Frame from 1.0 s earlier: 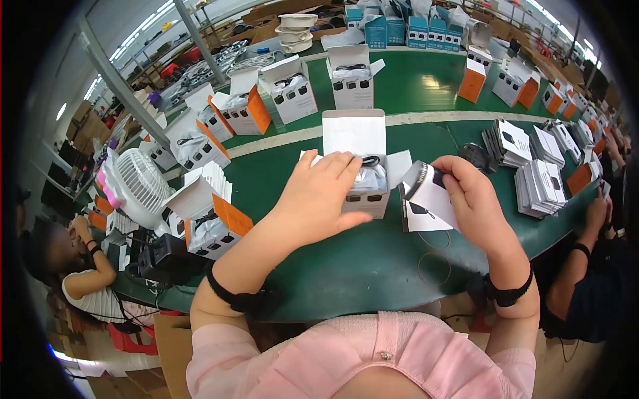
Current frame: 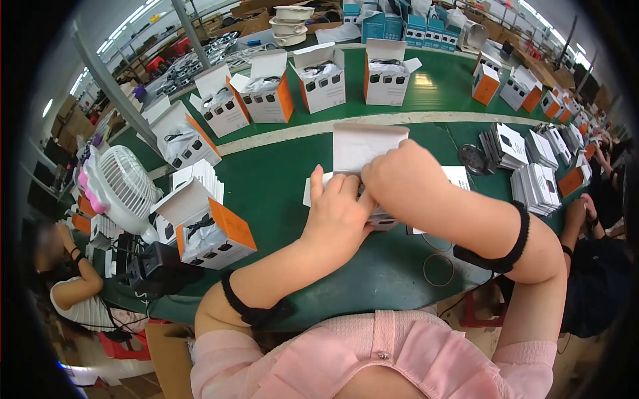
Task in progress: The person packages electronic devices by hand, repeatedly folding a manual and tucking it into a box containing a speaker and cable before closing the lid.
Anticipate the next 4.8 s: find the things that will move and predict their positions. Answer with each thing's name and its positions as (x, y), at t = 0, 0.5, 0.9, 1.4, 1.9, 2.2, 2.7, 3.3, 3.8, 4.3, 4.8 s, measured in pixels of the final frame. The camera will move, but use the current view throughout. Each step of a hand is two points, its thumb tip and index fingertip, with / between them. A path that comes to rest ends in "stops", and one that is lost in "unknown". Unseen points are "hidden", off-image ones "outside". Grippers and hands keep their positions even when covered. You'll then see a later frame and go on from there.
white and orange speaker box: (373, 204) (357, 205) (350, 202) (345, 208) (333, 212) (323, 214) (303, 218) (284, 214) (289, 207) (280, 105) hidden
white and orange speaker box: (223, 110) (223, 110) (223, 110) (223, 110) (223, 110) (223, 110) (223, 110) (223, 110) (223, 110) (223, 110) (353, 77)
white speaker manual: (415, 222) (415, 222) (415, 222) (415, 222) (415, 222) (415, 222) (415, 222) (415, 222) (415, 222) (377, 213) (395, 208)
left hand: (367, 225)/(375, 189) (354, 228)/(361, 193) (344, 228)/(348, 189) (338, 234)/(341, 193) (330, 238)/(332, 195) (238, 207)/(242, 190) (281, 205)/(281, 175) (264, 224)/(276, 198) (281, 226)/(277, 188) (283, 106)/(263, 107) (324, 66)/(312, 68)
right hand: (387, 191)/(389, 187) (362, 198)/(358, 191) (363, 193)/(356, 183) (347, 186)/(347, 183) (349, 197)/(341, 193) (401, 159)/(389, 139) (323, 204)/(307, 175) (304, 226)/(280, 203) (334, 219)/(323, 172) (383, 207)/(391, 191) (420, 175)/(416, 174)

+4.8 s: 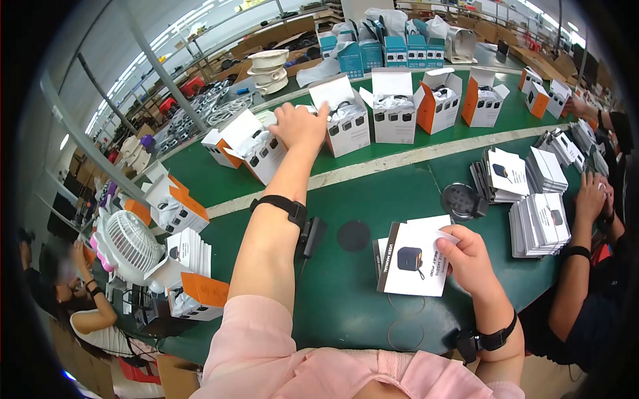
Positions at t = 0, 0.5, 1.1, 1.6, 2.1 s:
white and orange speaker box: (346, 126) (343, 176) (282, 301) (282, 301) (315, 280)
white speaker manual: (414, 259) (421, 255) (365, 302) (292, 326) (274, 255)
left hand: (317, 110)/(305, 113) (313, 139)/(306, 144) (230, 316)/(244, 261) (292, 305)/(291, 275) (315, 300)/(305, 262)
right hand: (437, 241)/(433, 239) (437, 244)/(446, 237) (405, 308)/(422, 301) (315, 327)/(315, 289) (314, 241)/(306, 229)

